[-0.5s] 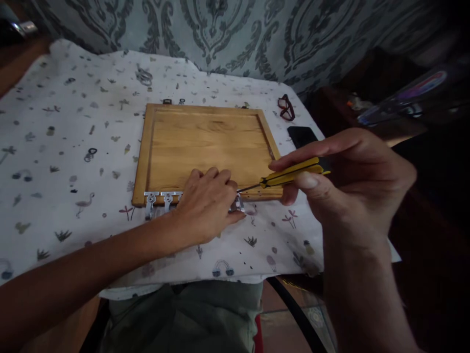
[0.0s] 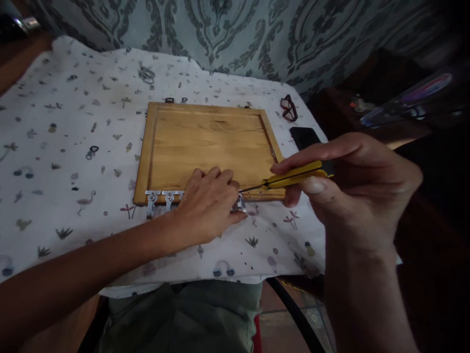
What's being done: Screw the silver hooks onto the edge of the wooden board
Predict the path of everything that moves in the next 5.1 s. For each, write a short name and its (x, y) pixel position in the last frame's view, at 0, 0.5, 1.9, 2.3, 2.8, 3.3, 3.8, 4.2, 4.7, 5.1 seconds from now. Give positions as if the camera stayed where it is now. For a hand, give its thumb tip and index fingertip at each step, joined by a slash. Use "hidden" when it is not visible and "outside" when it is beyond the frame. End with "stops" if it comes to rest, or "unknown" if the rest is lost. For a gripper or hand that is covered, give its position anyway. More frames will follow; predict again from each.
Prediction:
yellow and black screwdriver: (289, 177) (287, 177) (288, 173) (320, 167) (293, 172) (288, 174) (285, 174) (288, 175) (287, 174) (322, 168)
right hand: (292, 181)/(309, 158) (290, 178)/(309, 159) (281, 177)/(293, 150) (338, 148)/(335, 140) (300, 160)/(303, 149) (281, 166)/(303, 160) (280, 172)/(287, 160) (286, 176)/(287, 150) (279, 169)/(284, 158) (342, 144)/(335, 143)

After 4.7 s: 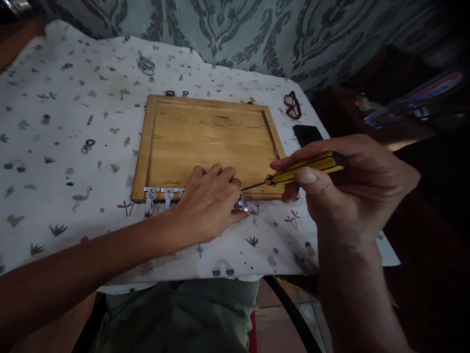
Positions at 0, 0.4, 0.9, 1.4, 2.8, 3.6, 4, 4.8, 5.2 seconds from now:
yellow and black screwdriver: (295, 173) (334, 167) (303, 174) (298, 175) (293, 172) (291, 171) (291, 166) hidden hidden
left hand: (247, 211)/(231, 197) (246, 211)/(229, 198) (245, 212)/(229, 198) (246, 211)/(231, 196) (245, 211)/(231, 196) (247, 210)/(232, 195) (264, 166)/(257, 158) (456, 98)/(399, 152) (394, 96)/(380, 142)
right hand: (286, 168)/(293, 156) (360, 142)/(350, 141) (310, 159)/(309, 151) (292, 176)/(295, 151) (289, 159)/(296, 160) (299, 164)/(285, 153) (267, 171)/(268, 154) (235, 218)/(232, 193) (234, 211)/(234, 196)

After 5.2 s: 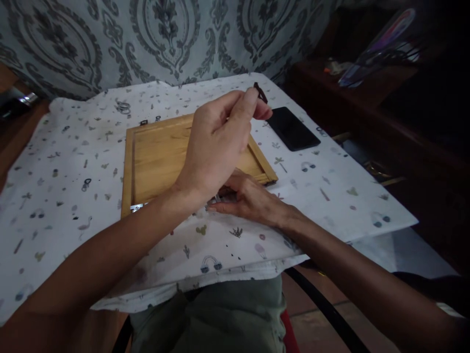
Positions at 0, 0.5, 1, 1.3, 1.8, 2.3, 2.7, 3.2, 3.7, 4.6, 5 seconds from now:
yellow and black screwdriver: hidden hidden hidden hidden hidden hidden (233, 136) (231, 143) (239, 147) (228, 154) (231, 158)
left hand: (262, 85)/(267, 121) (265, 82)/(265, 123) (276, 64)/(263, 122) (269, 60)/(260, 121) (246, 56)/(256, 102) (230, 37)/(205, 121) (192, 165)/(197, 168) (206, 201)/(208, 190) (214, 205)/(209, 195) (186, 189)/(186, 197) (201, 162)/(205, 149)
right hand: (206, 208)/(208, 195) (206, 208)/(209, 194) (207, 208)/(208, 193) (207, 208)/(207, 195) (211, 207)/(207, 185) (199, 167)/(210, 114) (218, 161)/(238, 105) (224, 159)/(246, 110) (229, 163)/(256, 109) (221, 173)/(240, 125) (218, 182)/(254, 116)

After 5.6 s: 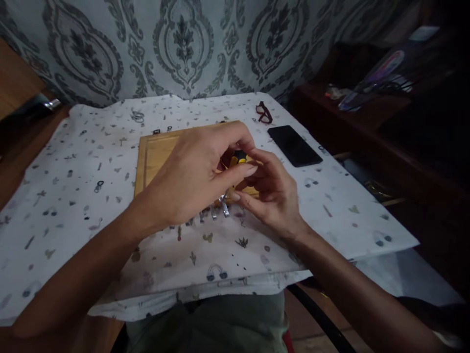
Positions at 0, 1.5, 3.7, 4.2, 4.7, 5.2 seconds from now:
yellow and black screwdriver: (237, 163) (238, 164) hidden hidden hidden (246, 158)
left hand: (250, 165)/(256, 162) (253, 159)/(248, 158) (227, 147)/(237, 153) (205, 163)/(212, 155) (256, 145)/(252, 161) (245, 155)/(254, 149)
right hand: (230, 193)/(239, 152) (228, 176)/(220, 180) (228, 195)/(234, 198) (228, 195)/(237, 201) (228, 196)/(227, 190) (226, 196)/(225, 195)

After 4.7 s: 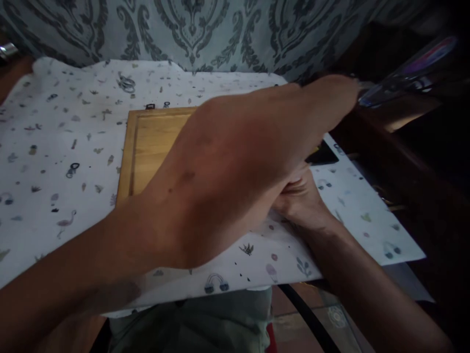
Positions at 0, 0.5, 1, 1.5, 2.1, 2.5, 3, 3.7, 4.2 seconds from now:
yellow and black screwdriver: hidden (286, 152) (284, 151) (287, 150) (293, 159) (301, 154) (292, 159) stops
left hand: (317, 132)/(295, 157) (287, 146)/(305, 138) (283, 147)/(306, 137) (294, 155)/(314, 152) unknown
right hand: (241, 197)/(241, 191) (238, 198)/(236, 196) (238, 198)/(238, 197) (239, 195)/(234, 194) (241, 196)/(238, 198) (241, 198)/(240, 199) (239, 198)/(237, 198) (240, 199)/(237, 200) (238, 199)/(233, 198)

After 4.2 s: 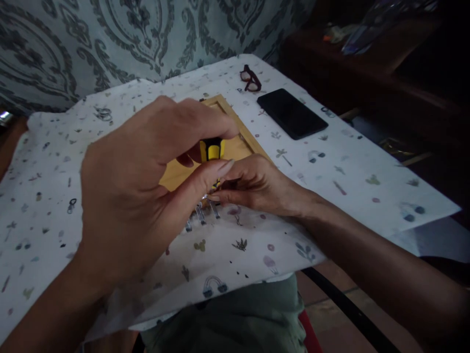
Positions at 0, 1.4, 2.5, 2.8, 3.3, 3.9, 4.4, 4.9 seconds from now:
yellow and black screwdriver: (214, 157) (209, 156) (213, 155) (208, 158) (203, 156) (205, 156) (209, 157) (212, 162)
left hand: (220, 154)/(229, 146) (223, 156)/(241, 134) (223, 159)/(232, 126) (211, 156)/(224, 119) (205, 154)/(216, 118) (209, 158)/(213, 120) (212, 158)/(218, 124) (215, 159)/(228, 136)

